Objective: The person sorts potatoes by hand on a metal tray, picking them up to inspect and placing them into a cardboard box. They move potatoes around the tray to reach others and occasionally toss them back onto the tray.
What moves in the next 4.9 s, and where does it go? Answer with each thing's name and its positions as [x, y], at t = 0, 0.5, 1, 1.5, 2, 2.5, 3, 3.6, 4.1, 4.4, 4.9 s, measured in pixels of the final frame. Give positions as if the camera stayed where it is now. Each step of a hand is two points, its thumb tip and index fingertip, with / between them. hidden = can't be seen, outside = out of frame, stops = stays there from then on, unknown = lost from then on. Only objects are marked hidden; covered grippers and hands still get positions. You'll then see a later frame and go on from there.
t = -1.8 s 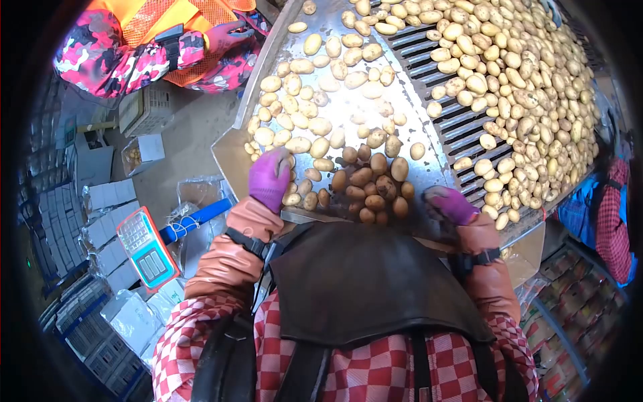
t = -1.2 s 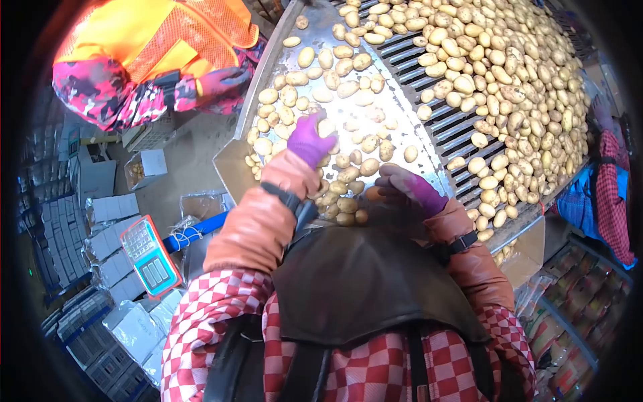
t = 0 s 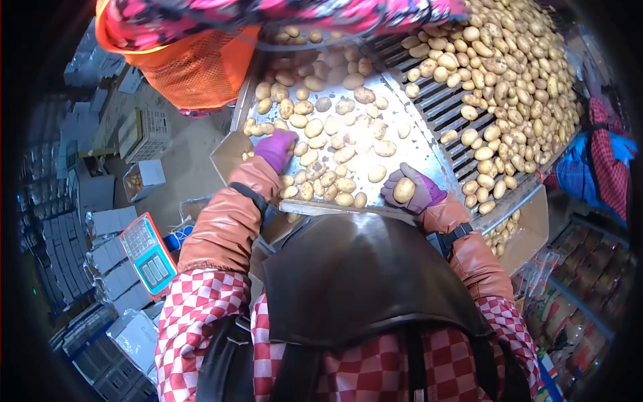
oval yellow potato: [404, 190] [387, 202] [391, 200] [450, 230] [498, 256] hidden hidden hidden hidden hidden hidden
pale yellow potato: hidden hidden [374, 165] [410, 197] [506, 236] hidden hidden hidden hidden hidden hidden
left hand: [288, 153]/[292, 135] [322, 177]/[313, 161] [361, 173]/[363, 153] [407, 199]/[401, 194] [405, 193]/[415, 178] [353, 142]/[355, 133] [366, 132]/[361, 114] [338, 147]/[336, 135] [336, 162]/[334, 158] [329, 99]/[327, 87] [359, 146]/[362, 125]
right hand: [405, 164]/[388, 175] [384, 186]/[374, 171] [387, 181]/[382, 166] [404, 211]/[409, 190] [502, 236]/[501, 228] [433, 205]/[435, 195] [434, 187]/[428, 179] [408, 179]/[403, 166] [374, 189]/[366, 178] [437, 202]/[436, 188] [477, 204]/[468, 189]

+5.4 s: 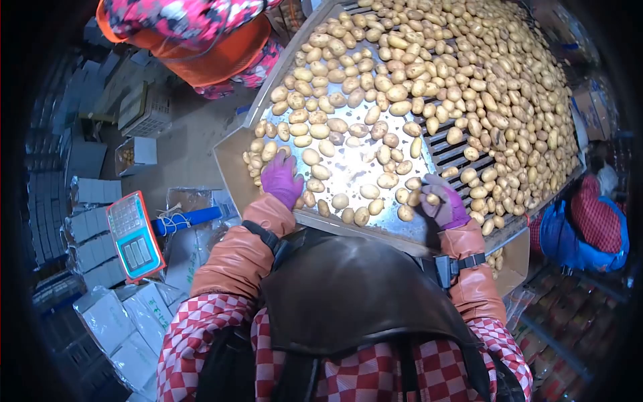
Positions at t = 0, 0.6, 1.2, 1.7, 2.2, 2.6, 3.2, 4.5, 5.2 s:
handful of blemished potatoes: hidden hidden hidden [390, 142] [401, 166] [416, 186] [438, 226] [466, 309] [488, 341]
left hand: [308, 177]/[304, 159] [303, 113]/[300, 106] [311, 166]/[309, 150] [343, 106]/[336, 92] [341, 168]/[336, 149] [372, 184]/[378, 170] [403, 189]/[410, 182] [357, 141]/[349, 117] [362, 175]/[362, 146]
right hand: [432, 185]/[425, 177] [385, 179]/[380, 168] [413, 103]/[405, 85] [400, 170]/[393, 145] [400, 159]/[384, 157] [422, 172]/[407, 168] [458, 216]/[440, 206] [477, 310]/[472, 297] [491, 345]/[490, 337]

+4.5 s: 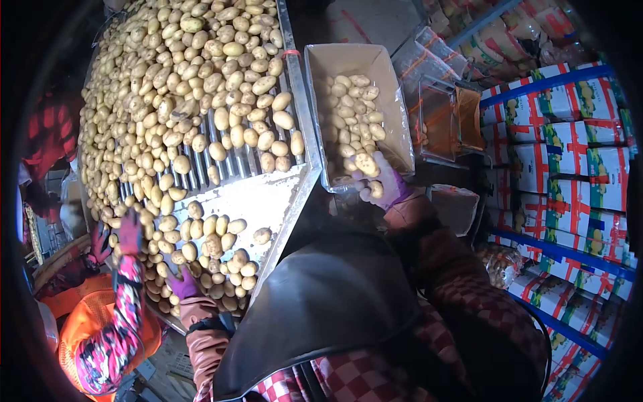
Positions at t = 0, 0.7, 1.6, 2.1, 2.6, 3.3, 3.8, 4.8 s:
handful of blemished potatoes: [369, 171] [449, 120] hidden hidden hidden hidden hidden hidden
left hand: [186, 261]/[172, 262] [211, 264]/[188, 260] [210, 263]/[188, 260] [223, 275]/[205, 269] [216, 290]/[204, 284] [190, 284]/[176, 280] [181, 254]/[174, 249] [181, 298]/[175, 295]
right hand: [376, 153]/[354, 159] [455, 117]/[444, 115] [421, 73]/[421, 67] [238, 185]/[237, 185] [220, 257]/[208, 242] [200, 234]/[193, 228] [215, 255]/[207, 245] [171, 248]/[179, 260]

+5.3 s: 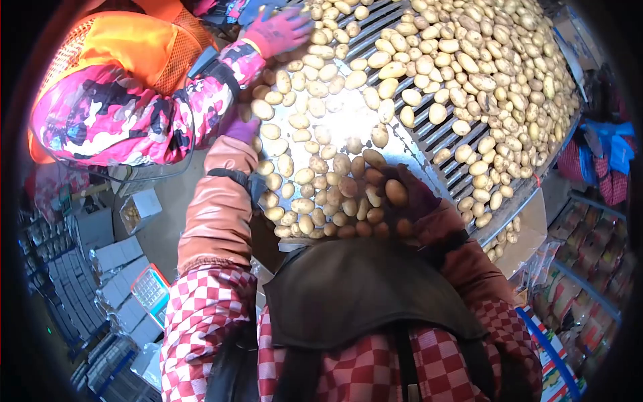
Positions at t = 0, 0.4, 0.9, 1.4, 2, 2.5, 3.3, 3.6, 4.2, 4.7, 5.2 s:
smooth oval potato: [396, 192] [391, 188] [452, 193] [443, 211] [431, 233] [448, 255] [520, 319] hidden hidden hidden hidden
large oval potato: hidden hidden hidden [369, 145] [410, 209] [443, 232] [502, 309] [555, 300] hidden hidden hidden
left hand: [259, 106]/[256, 100] [259, 117]/[253, 109] [319, 98]/[312, 82] [368, 156]/[362, 146] [420, 184]/[422, 189] [451, 217]/[450, 209] [361, 185]/[352, 156] [353, 191]/[350, 163] [313, 218]/[304, 196] [316, 215]/[317, 201] [348, 169]/[353, 148]
right hand: [402, 167]/[373, 176] [401, 160]/[374, 163] [461, 183]/[446, 176] [482, 219]/[477, 206] [441, 214]/[424, 205] [452, 235]/[442, 219] [513, 308]/[512, 304] [545, 304]/[547, 297] [463, 216]/[452, 203] [359, 203]/[363, 183] [384, 212]/[382, 197]

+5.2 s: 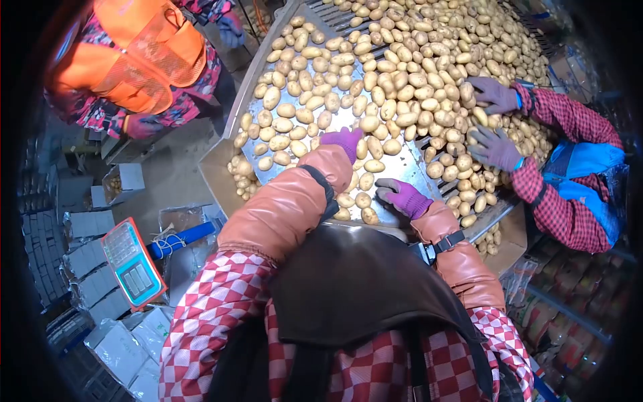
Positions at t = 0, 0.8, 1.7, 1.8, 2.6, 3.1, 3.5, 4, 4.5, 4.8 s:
handful of yellow potatoes: hidden hidden hidden hidden [407, 207] [488, 272] hidden hidden hidden hidden
left hand: [351, 152]/[358, 133] [297, 91]/[283, 86] [373, 150]/[381, 135] [374, 155]/[383, 141] [401, 203]/[403, 176] [314, 167]/[315, 151] [300, 179]/[302, 160] [295, 189]/[297, 182] [325, 194]/[329, 182] [365, 181]/[353, 174]
right hand: [380, 194]/[378, 183] [392, 163]/[374, 159] [488, 256]/[488, 246] [471, 261]/[480, 254] [414, 192]/[397, 183] [487, 263]/[481, 251] [437, 210]/[432, 200] [373, 192]/[384, 174] [381, 186]/[383, 176] [394, 197]/[388, 180]

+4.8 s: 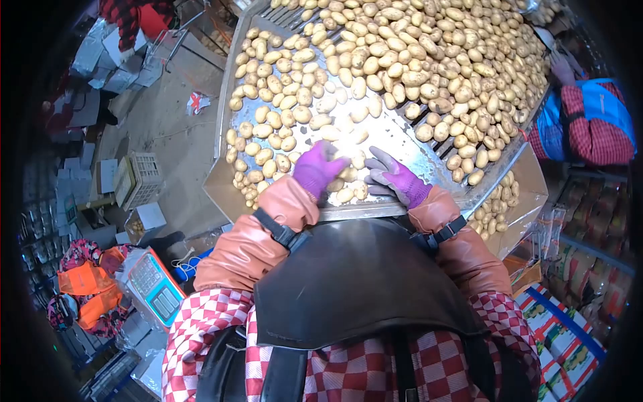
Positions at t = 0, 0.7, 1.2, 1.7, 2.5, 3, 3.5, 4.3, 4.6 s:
long yellow potato: hidden [444, 165] [462, 160] [578, 238] hidden hidden hidden hidden hidden
left hand: [348, 161]/[336, 158] [336, 141]/[329, 113] [339, 165]/[332, 135] [339, 161]/[332, 133] [310, 190]/[307, 171] [296, 142]/[288, 124] [282, 170]/[274, 154] [276, 154]/[270, 147] [310, 106]/[304, 91]
right hand: [377, 169]/[372, 154] [437, 175]/[443, 151] [468, 167]/[466, 148] [559, 222]/[557, 212] [366, 119]/[372, 103] [363, 146]/[362, 131] [365, 168]/[371, 150] [336, 104]/[330, 78] [374, 119]/[371, 100]

